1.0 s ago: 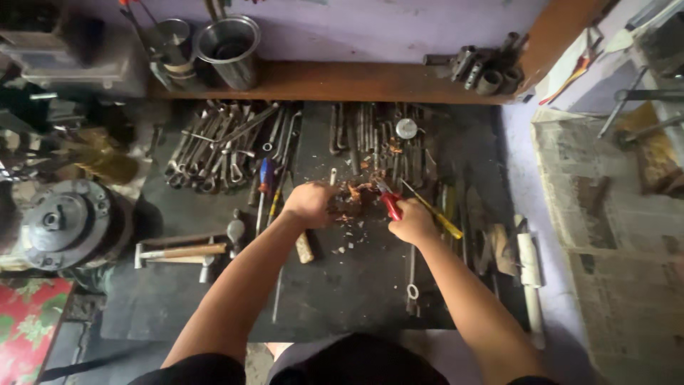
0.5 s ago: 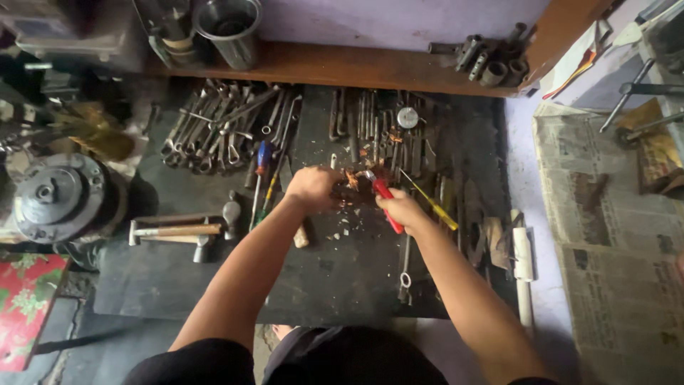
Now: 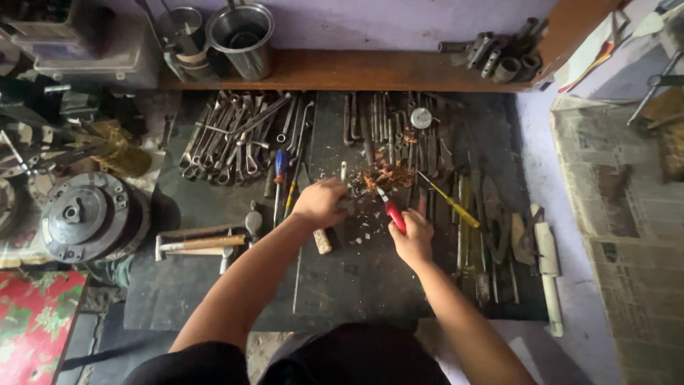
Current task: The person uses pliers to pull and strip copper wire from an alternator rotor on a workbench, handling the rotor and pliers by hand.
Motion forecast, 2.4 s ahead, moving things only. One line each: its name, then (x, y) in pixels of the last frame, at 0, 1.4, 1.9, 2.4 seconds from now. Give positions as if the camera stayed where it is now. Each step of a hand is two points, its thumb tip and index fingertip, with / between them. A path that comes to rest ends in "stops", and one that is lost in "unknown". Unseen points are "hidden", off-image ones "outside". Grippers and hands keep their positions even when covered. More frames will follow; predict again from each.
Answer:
copper-wound alternator rotor: (342, 202) (352, 175) stops
tuft of copper wire: (372, 182) (392, 182) stops
left hand: (347, 213)/(345, 197) (351, 171)/(349, 159) (356, 175)/(334, 144) (350, 196)/(352, 149)
right hand: (390, 223)/(397, 215) (387, 230)/(394, 228) (387, 235)/(391, 224) (387, 237)/(389, 225)

